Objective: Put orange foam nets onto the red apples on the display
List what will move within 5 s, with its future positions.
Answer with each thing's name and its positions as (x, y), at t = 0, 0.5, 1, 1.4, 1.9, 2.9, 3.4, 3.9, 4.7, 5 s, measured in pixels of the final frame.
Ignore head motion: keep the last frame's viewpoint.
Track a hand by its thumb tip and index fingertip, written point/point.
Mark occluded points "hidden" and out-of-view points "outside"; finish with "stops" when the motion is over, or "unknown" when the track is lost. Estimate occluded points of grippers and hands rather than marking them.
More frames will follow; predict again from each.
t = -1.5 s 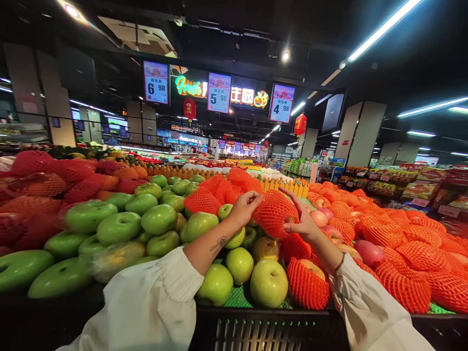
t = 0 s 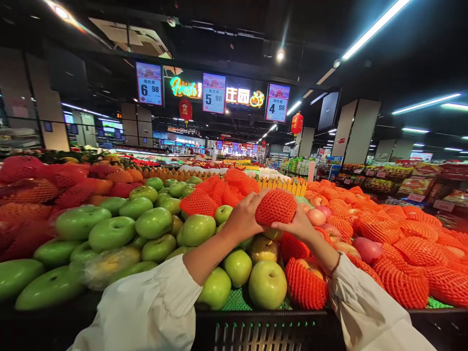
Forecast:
orange foam net: (276, 208) (318, 208) hidden hidden hidden hidden hidden hidden hidden hidden
red apple: (276, 209) (319, 210) hidden hidden hidden hidden hidden hidden hidden hidden
orange foam net: (198, 204) (198, 204) (198, 204) (198, 204) (192, 204) (192, 205) (187, 207) (212, 188) (273, 197) (277, 201)
red apple: hidden hidden hidden hidden hidden hidden hidden (323, 197) (270, 219) (269, 220)
left hand: (271, 225)/(267, 190) (264, 208)/(264, 194) (260, 205)/(258, 191) (251, 201)/(247, 188) (229, 205)/(214, 198) (223, 201)/(209, 201) (225, 202)/(210, 205) (232, 192)/(224, 177) (270, 232)/(277, 198) (270, 227)/(288, 205)
right hand: (270, 225)/(275, 192) (309, 207)/(324, 198) (298, 227)/(303, 210) (299, 227)/(304, 212) (299, 225)/(303, 214) unknown

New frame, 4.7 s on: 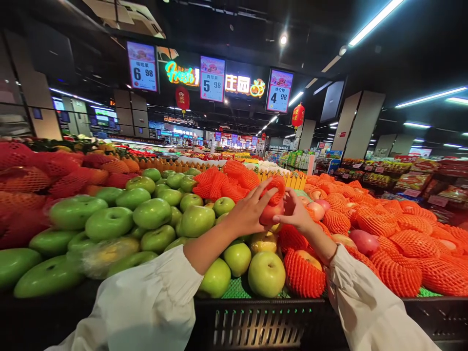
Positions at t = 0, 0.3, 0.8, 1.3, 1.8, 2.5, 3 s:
orange foam net: (275, 189) (279, 193) (283, 186) (287, 181) (294, 188) (298, 189) (291, 192)
left hand: (269, 224)/(278, 191) (270, 219)/(289, 198) (274, 214)/(286, 192) (266, 221)/(279, 192) (264, 221)/(269, 190) (264, 223)/(267, 191) (270, 234)/(277, 204)
right hand: (272, 219)/(279, 193) (272, 219)/(283, 181) (274, 208)/(279, 190) (281, 199)/(288, 190) (301, 197)/(301, 194) (303, 199)/(305, 188) (297, 201)/(303, 196)

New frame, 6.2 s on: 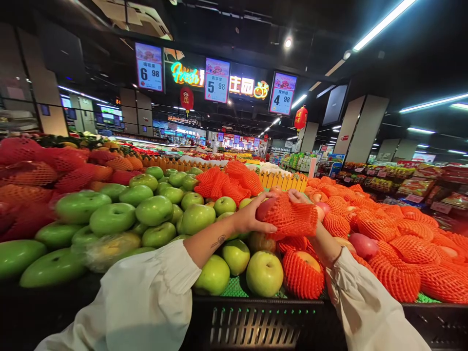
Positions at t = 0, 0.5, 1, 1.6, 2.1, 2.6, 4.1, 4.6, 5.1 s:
orange foam net: (292, 216) (277, 205) (276, 210) (277, 209) (278, 212) (275, 211) (282, 222) (278, 213) (280, 214)
red apple: (271, 214) (271, 210) (273, 212) (275, 210) (278, 212) (276, 212) (281, 220) (277, 212) (278, 213)
left hand: (275, 231)/(275, 199) (267, 198)/(267, 193) (272, 202)/(272, 206) (271, 198)/(274, 197) (270, 197)/(263, 194) (257, 185)/(249, 197) (283, 240)/(284, 203) (281, 236)/(281, 196) (280, 235)/(281, 194)

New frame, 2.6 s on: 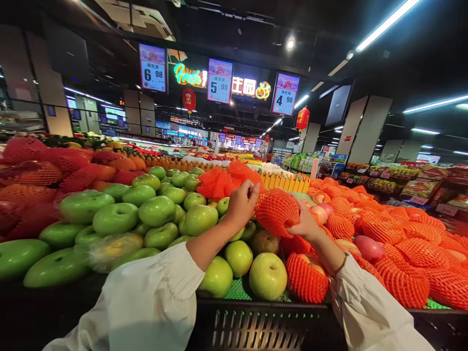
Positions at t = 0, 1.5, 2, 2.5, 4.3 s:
orange foam net: (278, 213) (286, 223) (282, 215) (283, 215) (289, 222)
red apple: (279, 214) (284, 221) (280, 214) (281, 214) (287, 220)
left hand: (260, 186)/(252, 198) (287, 243)/(288, 204) (285, 238)/(284, 197) (283, 237)/(284, 195) (288, 238)/(288, 202)
right hand: (279, 227)/(279, 196) (286, 202)/(280, 202) (294, 217)/(280, 194) (292, 216)/(283, 195) (300, 195)/(287, 201)

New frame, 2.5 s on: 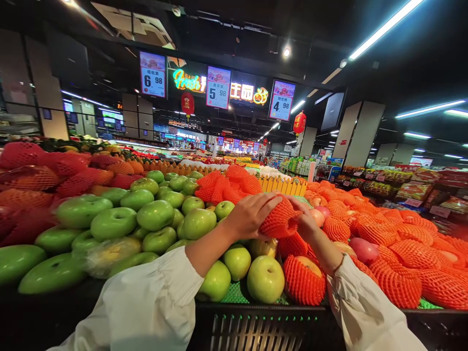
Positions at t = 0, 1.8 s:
right hand: (289, 219)/(280, 198) (297, 198)/(284, 205)

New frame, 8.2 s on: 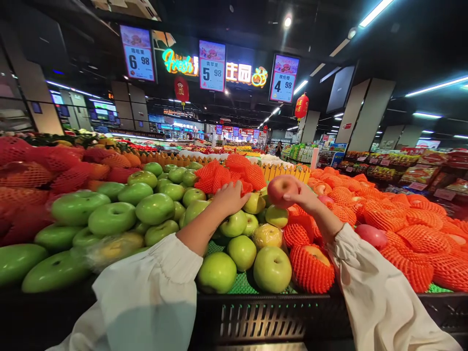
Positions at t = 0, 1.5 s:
red apple: (283, 191) (272, 201)
orange foam net: (233, 181) (279, 172)
left hand: (249, 194)/(239, 192) (277, 210)/(280, 181)
right hand: (282, 194)/(279, 178) (275, 208)/(272, 167)

